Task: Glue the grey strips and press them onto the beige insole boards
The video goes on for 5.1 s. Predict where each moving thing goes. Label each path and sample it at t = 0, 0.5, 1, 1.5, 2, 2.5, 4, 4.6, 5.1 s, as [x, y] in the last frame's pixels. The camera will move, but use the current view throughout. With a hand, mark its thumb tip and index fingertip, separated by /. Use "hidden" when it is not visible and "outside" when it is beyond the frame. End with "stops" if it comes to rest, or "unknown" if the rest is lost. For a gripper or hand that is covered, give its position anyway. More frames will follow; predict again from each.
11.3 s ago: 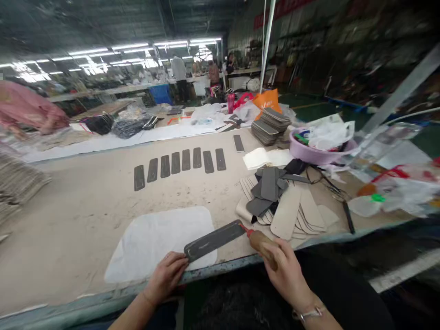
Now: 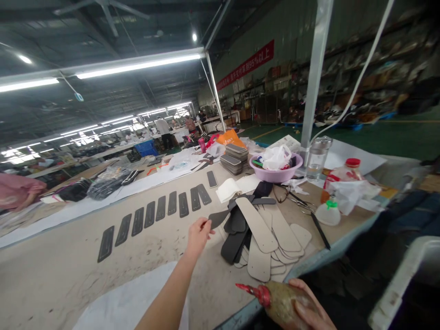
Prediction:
glue squeeze bottle with red nozzle: hidden hidden [198, 322] outside [174, 329] [210, 283] [212, 292] [209, 291] [216, 282]
dark grey strip: [218, 219] [184, 295] [171, 307] [174, 304] stops
left hand: [211, 222]/[211, 225] outside outside outside outside outside stops

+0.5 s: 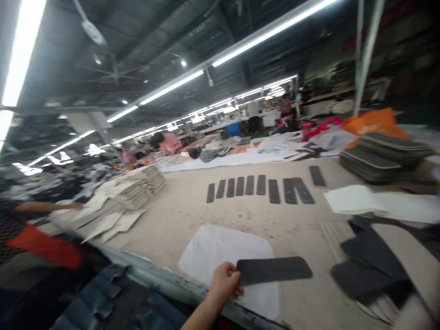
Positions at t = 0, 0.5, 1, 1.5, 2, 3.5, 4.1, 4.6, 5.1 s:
glue squeeze bottle with red nozzle: hidden [309, 314] [261, 296] [276, 294] [320, 288] [326, 300] [321, 295] [331, 294] [347, 316]
dark grey strip: [274, 270] [255, 265] [257, 261] [263, 262] [264, 262] [263, 262] [263, 261] [265, 261] [266, 263]
left hand: [241, 273]/[237, 271] [232, 286]/[240, 283] [234, 290]/[241, 284] stops

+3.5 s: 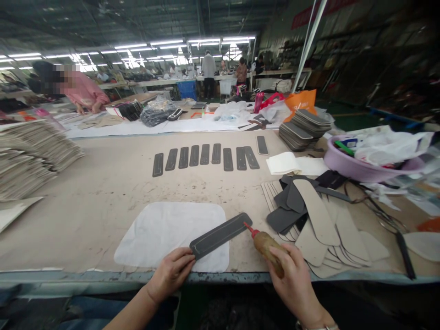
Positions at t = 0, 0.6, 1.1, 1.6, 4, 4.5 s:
glue squeeze bottle with red nozzle: [268, 247] [265, 245] [271, 241] [281, 255] hidden [287, 245]
right hand: [273, 261]/[270, 249] [270, 257]/[266, 247] [275, 252]/[274, 241] [283, 264]/[285, 254] unknown

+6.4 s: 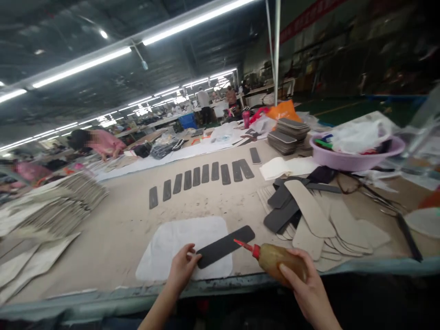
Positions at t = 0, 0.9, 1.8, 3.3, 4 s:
glue squeeze bottle with red nozzle: [280, 263] [213, 266] [251, 249] [251, 255] [265, 249]
left hand: [198, 254]/[196, 247] [196, 270]/[202, 263] stops
right hand: [284, 267]/[291, 253] [221, 274]/[211, 267] [252, 259]/[252, 248] [258, 269]/[253, 256] [270, 259]/[267, 248]

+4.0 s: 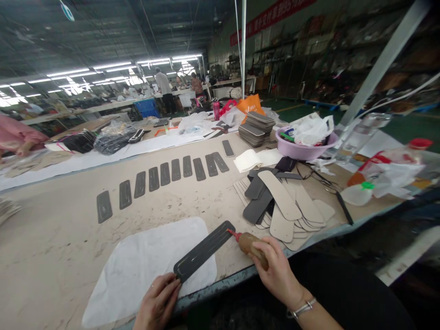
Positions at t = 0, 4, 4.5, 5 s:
glue squeeze bottle with red nozzle: [252, 247] hidden hidden [372, 263]
dark grey strip: [204, 250] hidden hidden [68, 232]

